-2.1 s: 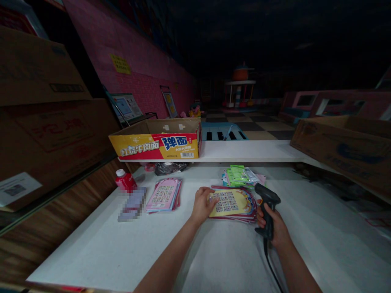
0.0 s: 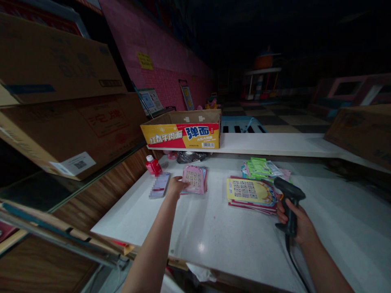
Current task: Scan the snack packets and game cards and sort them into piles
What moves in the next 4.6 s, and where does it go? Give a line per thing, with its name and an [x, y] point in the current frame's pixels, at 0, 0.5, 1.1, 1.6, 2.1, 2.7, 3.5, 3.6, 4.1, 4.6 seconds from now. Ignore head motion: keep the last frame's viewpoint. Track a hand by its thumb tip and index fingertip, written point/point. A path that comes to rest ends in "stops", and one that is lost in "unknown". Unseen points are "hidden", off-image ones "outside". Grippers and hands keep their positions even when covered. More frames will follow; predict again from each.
black barcode scanner: [291, 203] [280, 202] [271, 208] [272, 208] [271, 209] [270, 209] [272, 208] [274, 206] [293, 200] [296, 198]
pink game card packet: [192, 179] [213, 167] [211, 169] [211, 169] [211, 170] [216, 170] [218, 170] [217, 169] [227, 172] [245, 188]
left hand: [191, 183]/[186, 178] [208, 177]/[208, 176] [206, 179]/[207, 177] [207, 180]/[209, 178] [207, 180]/[208, 178] [209, 181]/[211, 181] [212, 181]/[213, 181] [212, 181]/[212, 180] [214, 173]/[209, 169] [230, 173]/[225, 172]
right hand: [284, 200]/[283, 203] [275, 204]/[270, 204] [268, 214]/[264, 213] [267, 213]/[264, 212] [267, 214]/[262, 213] [265, 214]/[260, 213] [267, 212]/[264, 213] [270, 209]/[268, 214] [290, 198]/[286, 205] [294, 195]/[290, 201]

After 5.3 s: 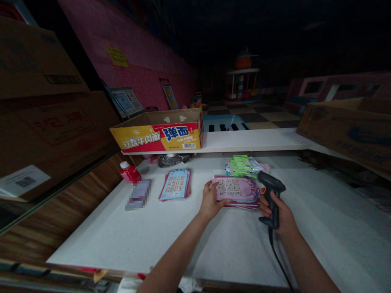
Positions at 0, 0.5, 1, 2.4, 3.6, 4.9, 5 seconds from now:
black barcode scanner: [272, 195] [272, 197] [270, 198] [249, 209] [250, 208] [275, 195] [276, 195]
light blue game card packet: [175, 184] [176, 183] [175, 185] [191, 173] [195, 174] [220, 186] [222, 186]
left hand: [228, 201]/[219, 183] [183, 189]/[170, 185] [174, 191]/[164, 181] [191, 185]/[191, 182] [194, 186]/[194, 185] [213, 174]/[208, 174] [217, 176]/[211, 177]
right hand: [269, 192]/[266, 196] [267, 195]/[264, 197] [266, 196]/[261, 197] [245, 216]/[242, 215] [245, 217]/[241, 214] [272, 191]/[268, 192] [273, 192]/[269, 194]

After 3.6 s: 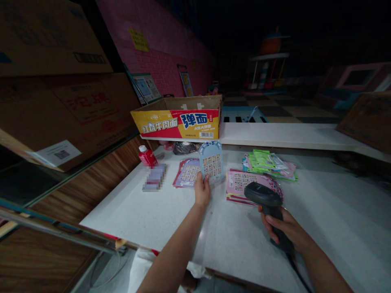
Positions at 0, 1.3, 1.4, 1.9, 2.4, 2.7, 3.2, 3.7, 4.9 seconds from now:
black barcode scanner: [270, 207] [302, 197] [303, 197] [301, 197] [300, 197] [299, 199] [298, 199] [296, 199] [272, 204]
light blue game card packet: [211, 163] [239, 179] [240, 180] [247, 184] stops
purple game card packet: [189, 173] [189, 173] [189, 173] [189, 173] [189, 173] [189, 173] [190, 172] [191, 171] [210, 159]
left hand: [208, 175]/[208, 175] [229, 166]/[223, 165] [233, 168]/[226, 168] [236, 194]/[229, 175] [238, 192]/[232, 175] [201, 174]/[195, 168] [194, 180]/[180, 170] [187, 173]/[183, 173] [208, 171]/[206, 166]
right hand: [264, 215]/[258, 211] [300, 192]/[292, 193] [300, 193]/[294, 195] [298, 192]/[292, 194] [297, 193]/[290, 193] [295, 196]/[290, 195] [293, 196]/[288, 197] [293, 195]/[289, 198] [268, 212]/[265, 213]

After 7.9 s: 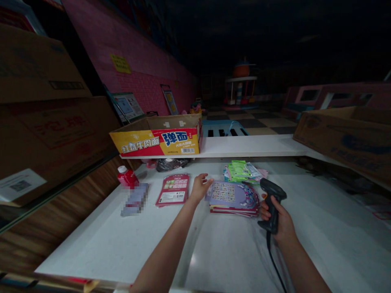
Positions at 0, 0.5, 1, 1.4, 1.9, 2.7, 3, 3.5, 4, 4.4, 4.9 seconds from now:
black barcode scanner: [273, 201] [273, 201] [271, 203] [270, 205] [270, 205] [262, 205] [253, 210] [251, 212] [257, 207] [268, 204] [273, 202]
red game card packet: [173, 189] [173, 189] [173, 189] [173, 192] [172, 191] [184, 181] [189, 176] [190, 177] [190, 177] [188, 177] [204, 183]
left hand: [214, 179]/[209, 177] [222, 205]/[217, 192] [194, 192]/[190, 186] [180, 199]/[164, 193] [171, 200]/[160, 197] unknown
right hand: [268, 197]/[268, 202] [270, 197]/[266, 199] [268, 199]/[266, 203] [266, 201]/[265, 204] [266, 201]/[262, 202] [259, 205]/[252, 204] [251, 215]/[246, 216] [247, 218]/[245, 216] [253, 211]/[248, 210] [265, 201]/[260, 202] [270, 199]/[265, 199]

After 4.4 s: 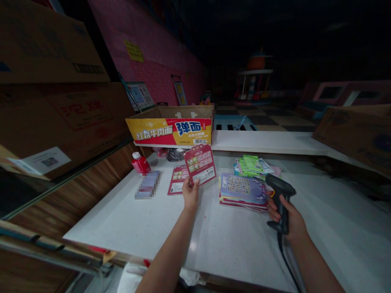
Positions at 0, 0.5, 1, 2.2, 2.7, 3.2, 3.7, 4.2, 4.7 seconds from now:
black barcode scanner: [281, 199] [286, 198] [290, 197] [288, 199] [286, 201] [286, 200] [285, 199] [267, 201] [266, 203]
red game card packet: [200, 165] [217, 172] [236, 187] [240, 185] stops
red game card packet: [177, 180] [177, 180] [177, 180] [177, 180] [183, 179] [184, 181] [186, 175] [207, 164] [204, 164]
left hand: [199, 179]/[196, 176] [201, 163]/[194, 163] [224, 170]/[219, 172] [195, 182]/[189, 175] [190, 186]/[173, 181] [179, 187]/[169, 179] [181, 181]/[178, 181] [200, 175]/[200, 173] [199, 177]/[199, 174]
right hand: [278, 196]/[272, 196] [284, 194]/[278, 194] [289, 192]/[281, 191] [284, 196]/[280, 196] [282, 197]/[278, 196] [282, 197]/[277, 196] [282, 197]/[277, 196] [262, 205]/[261, 208] [259, 209]/[256, 206]

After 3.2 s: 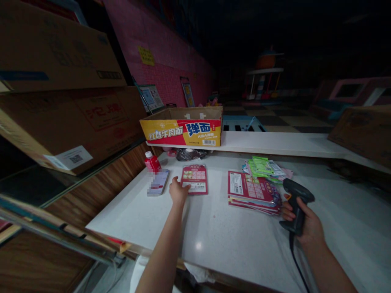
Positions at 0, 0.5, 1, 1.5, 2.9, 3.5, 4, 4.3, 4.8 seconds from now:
black barcode scanner: [298, 203] [298, 202] [278, 203] [277, 204] [303, 200] [302, 198] [301, 198] [300, 200] [297, 201]
red game card packet: [194, 179] [198, 173] [218, 163] [215, 163] [242, 188] [255, 187] [253, 185] stops
left hand: [189, 185]/[179, 178] [191, 179]/[187, 180] [209, 174]/[209, 172] [209, 176]/[208, 173] [234, 170]/[227, 172] [242, 200]/[239, 181] [242, 197]/[235, 188] [234, 191]/[227, 183] [201, 185]/[185, 179]
right hand: [294, 199]/[289, 198] [294, 199]/[289, 198] [273, 206]/[271, 210] [270, 210]/[266, 207] [300, 196]/[293, 195] [300, 195]/[291, 194] [298, 194]/[293, 197] [296, 196]/[291, 198] [293, 198]/[287, 198]

